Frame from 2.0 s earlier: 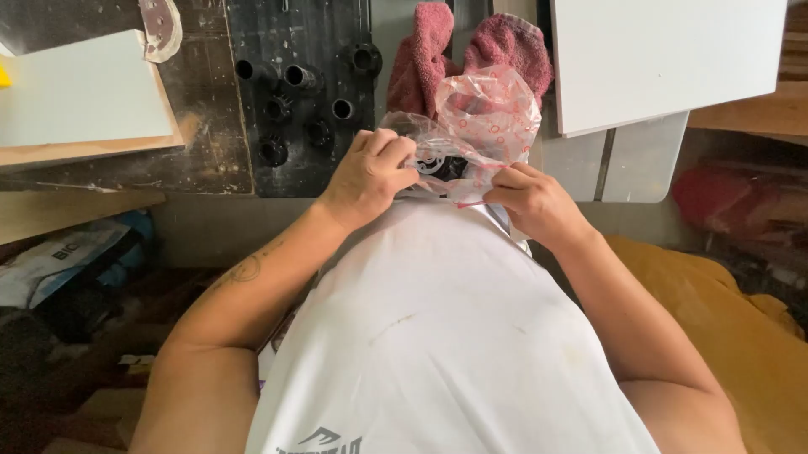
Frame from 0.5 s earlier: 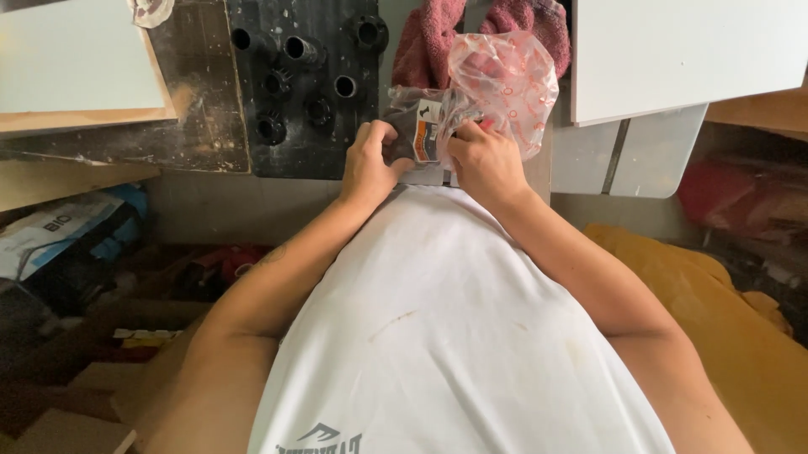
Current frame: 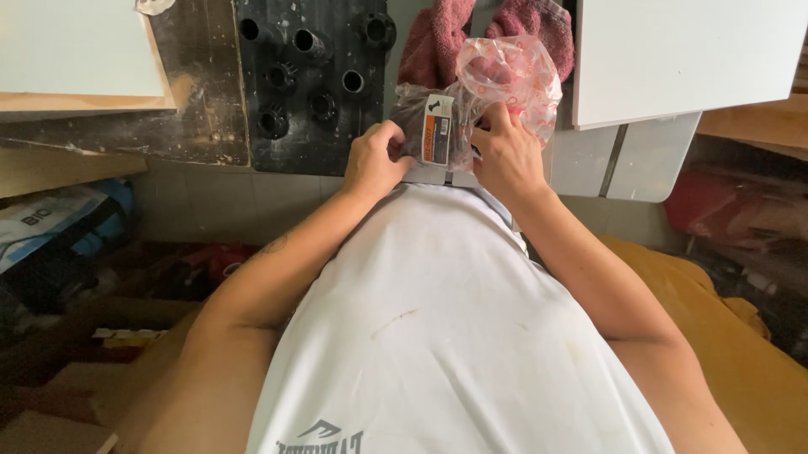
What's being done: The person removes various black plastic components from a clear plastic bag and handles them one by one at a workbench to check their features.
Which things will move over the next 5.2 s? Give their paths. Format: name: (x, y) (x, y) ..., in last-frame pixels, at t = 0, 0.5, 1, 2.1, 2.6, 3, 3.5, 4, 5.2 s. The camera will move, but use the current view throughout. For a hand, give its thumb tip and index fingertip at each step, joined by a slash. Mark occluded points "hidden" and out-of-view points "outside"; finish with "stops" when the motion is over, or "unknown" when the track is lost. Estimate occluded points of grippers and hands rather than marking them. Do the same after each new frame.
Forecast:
black plastic cabinet leg: hidden (483, 147) (517, 133) (196, 55) (193, 48) (206, 56) stops
black plastic cabinet leg: (312, 45) (312, 45) (312, 45) (312, 45) (312, 45) (318, 40) (397, 186) (407, 187) (408, 207)
left hand: (406, 159)/(401, 143) (404, 158)/(398, 142) (404, 156)/(395, 141) (206, 60)/(192, 49) (207, 47)/(181, 10) (303, 45)/(287, 18) (388, 207)/(339, 178) (364, 153)/(373, 175) (392, 152)/(397, 201)
right hand: (477, 162)/(480, 146) (472, 163)/(474, 137) (534, 144)/(547, 117) (480, 153)/(484, 155) (477, 159)/(479, 164) (450, 165)/(459, 145) (389, 220)/(400, 140) (396, 230)/(411, 161) (396, 258)/(387, 145)

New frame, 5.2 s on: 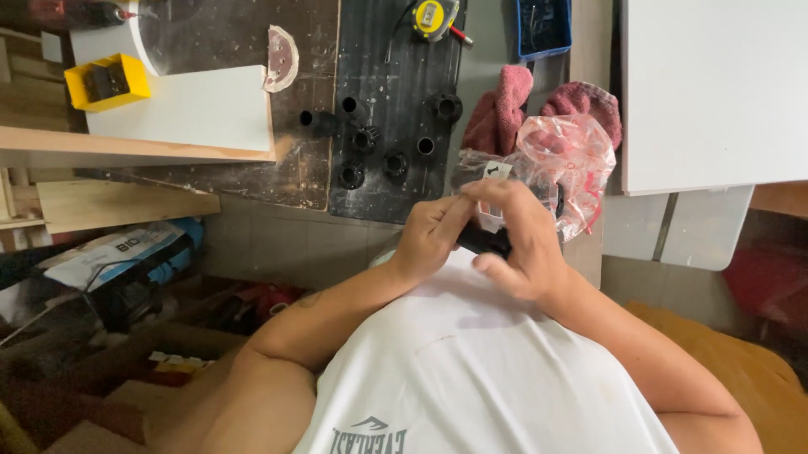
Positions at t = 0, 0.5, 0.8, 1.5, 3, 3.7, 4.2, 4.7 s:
black plastic cabinet leg: (482, 238) (394, 107) (401, 109) stops
black plastic cabinet leg: (425, 146) (425, 146) (441, 159) (518, 221) (428, 147) stops
black plastic cabinet leg: (353, 108) (353, 108) (353, 108) (353, 108) (353, 108) (370, 104) (487, 231) (486, 228)
left hand: (469, 195)/(469, 236) (411, 110)/(399, 104) (444, 169)/(438, 126) (497, 215)/(505, 200) (431, 161)/(421, 147) (365, 112)/(361, 92) (454, 247)/(468, 207) (436, 193)/(483, 200)
right hand: (478, 274)/(471, 187) (523, 208)/(517, 201) (530, 208)/(534, 193) (507, 253)/(509, 200) (551, 187)/(530, 186) (562, 197)/(546, 197) (561, 292)/(567, 222) (578, 162)/(497, 141)

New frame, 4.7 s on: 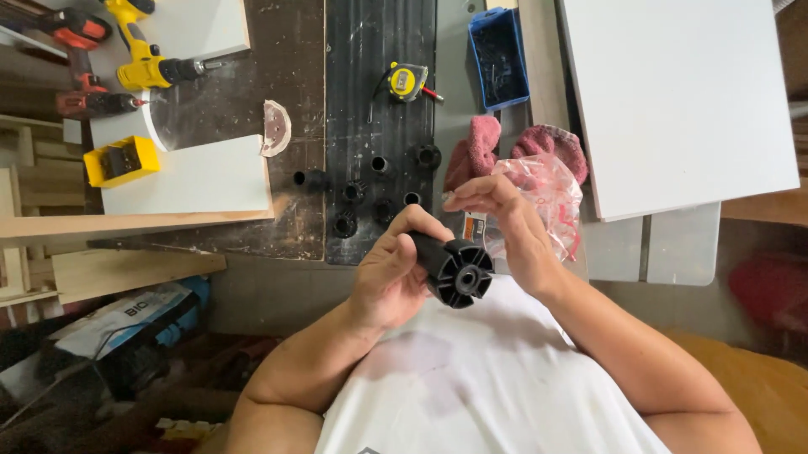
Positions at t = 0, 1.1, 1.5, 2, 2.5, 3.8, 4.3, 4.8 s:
clear plastic bag with orange label: (475, 227) (475, 227) (475, 227) (475, 227) (475, 227) (475, 227) (491, 212) (497, 232)
red tie strip: hidden hidden hidden hidden hidden (563, 229) (575, 240) (548, 249)
black plastic cabinet leg: (311, 180) (311, 180) (311, 180) (311, 180) (294, 184) (318, 174) stops
black plastic cabinet leg: (381, 166) (427, 268) (461, 345) (378, 167) stops
black plastic cabinet leg: (413, 199) (413, 199) (413, 199) (413, 199) (399, 191) (405, 180) stops
black plastic cabinet leg: (452, 267) (347, 160) stops
left hand: (402, 241)/(448, 243) (384, 179)/(380, 170) (411, 377)/(433, 307) (382, 173)/(373, 159) (298, 190)/(279, 171) (437, 242)/(437, 246) (525, 240)/(548, 239) (476, 243)/(467, 257)
right hand: (522, 203)/(458, 189) (532, 241)/(527, 243) (527, 235)/(522, 230) (470, 237)/(476, 219) (408, 200)/(398, 186) (573, 226)/(574, 223) (553, 240)/(579, 228) (564, 248)/(561, 242)

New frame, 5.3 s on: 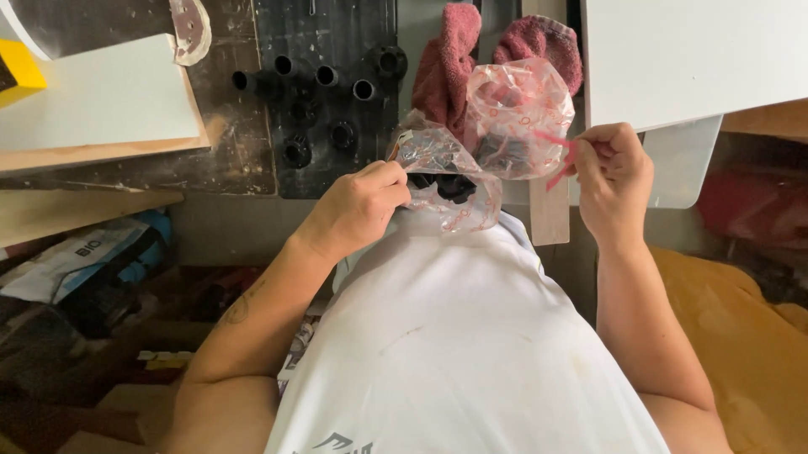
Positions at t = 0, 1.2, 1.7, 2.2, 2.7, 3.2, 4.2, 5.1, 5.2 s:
clear plastic bag with orange label: (444, 179) (414, 176) (415, 177) (411, 176) (402, 179) (397, 183) (375, 174) (421, 176) (421, 176)
red tie strip: (562, 154) (458, 244) (463, 241) (465, 238) (474, 235) (464, 234) (437, 215) (467, 158) (465, 158)
flat black plastic clip: hidden hidden hidden (420, 191) (392, 201) (317, 210) hidden hidden hidden
left hand: (398, 189)/(398, 207) (407, 181)/(416, 192) (400, 172)/(406, 184) (390, 173)/(397, 187) (380, 195)/(380, 190) (309, 169)/(343, 193) (367, 212)/(361, 222) (389, 194)/(390, 202) (373, 169)/(388, 190)
right hand: (583, 143)/(582, 141) (445, 211)/(443, 223) (441, 215)/(439, 224) (444, 214)/(442, 222) (450, 211)/(452, 215) (440, 211)/(443, 216) (416, 189)/(423, 189) (457, 167)/(468, 168) (468, 152)/(468, 167)

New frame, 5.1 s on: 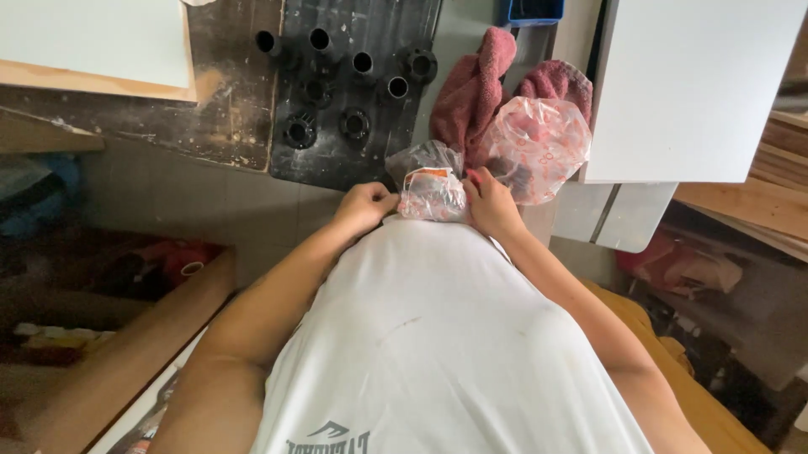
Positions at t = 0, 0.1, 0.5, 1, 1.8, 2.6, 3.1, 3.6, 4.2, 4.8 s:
clear plastic bag with orange label: (429, 184) (431, 184) (443, 177) (572, 89) (570, 99) stops
red-patterned plastic bag: (534, 146) (534, 146) (534, 146) (521, 163) stops
red tie strip: (472, 175) (473, 176) (478, 180) (610, 102) (648, 105) stops
flat black plastic clip: hidden hidden hidden (401, 200) (325, 188) (373, 210) (463, 218) (484, 243) (491, 252) (489, 261)
round black plastic mounting base: (422, 64) (422, 64) (422, 64) (422, 64) (419, 71) (475, 192) (502, 226) (508, 233) (503, 233) (504, 216)
left hand: (397, 196)/(395, 205) (390, 169)/(397, 192) (447, 201)/(424, 186) (418, 153)/(422, 175) (330, 201)/(326, 169) (354, 195)/(374, 240) (442, 215)/(473, 220) (496, 278)/(499, 216) (496, 274)/(501, 231) (492, 278)/(501, 236)
right hand: (464, 183)/(471, 185) (480, 171)/(471, 184) (449, 185)/(462, 173) (575, 97)/(605, 101) (416, 96)/(409, 50) (491, 202)/(463, 197) (529, 237)/(500, 211) (543, 244)/(511, 223) (537, 240)/(507, 220) (516, 248)/(520, 207)

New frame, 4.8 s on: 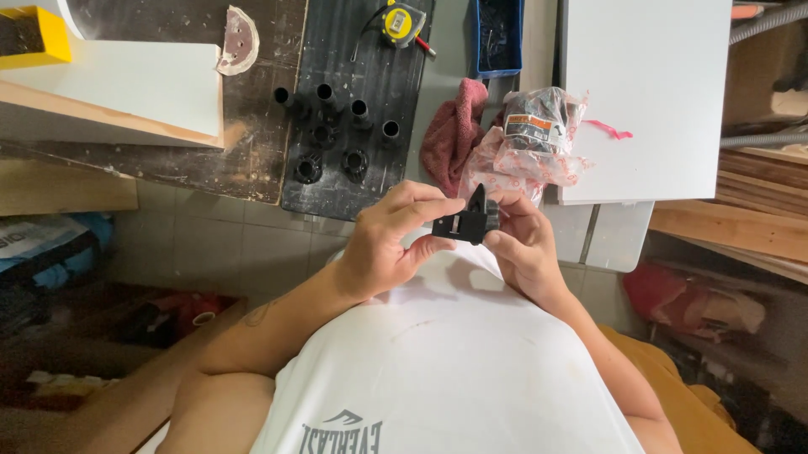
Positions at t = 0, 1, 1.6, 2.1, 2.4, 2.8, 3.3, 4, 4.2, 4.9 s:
round black plastic mounting base: (482, 217) (475, 232) (478, 231) (470, 230) (467, 229) (467, 220) (471, 223) (475, 224) (476, 227) (470, 224)
left hand: (458, 241)/(461, 203) (456, 247)/(465, 222) (448, 250)/(461, 222) (453, 257)/(464, 219) (452, 258)/(461, 216) (452, 243)/(455, 207) (450, 238)/(452, 204) (453, 247)/(452, 207) (456, 241)/(458, 210) (448, 227)/(455, 221)
right hand: (489, 235)/(491, 202) (449, 250)/(459, 210) (444, 248)/(451, 209) (445, 255)/(458, 203) (445, 254)/(459, 204) (446, 256)/(457, 198) (453, 261)/(470, 196) (465, 259)/(472, 194) (470, 261)/(474, 200) (467, 232)/(463, 193)

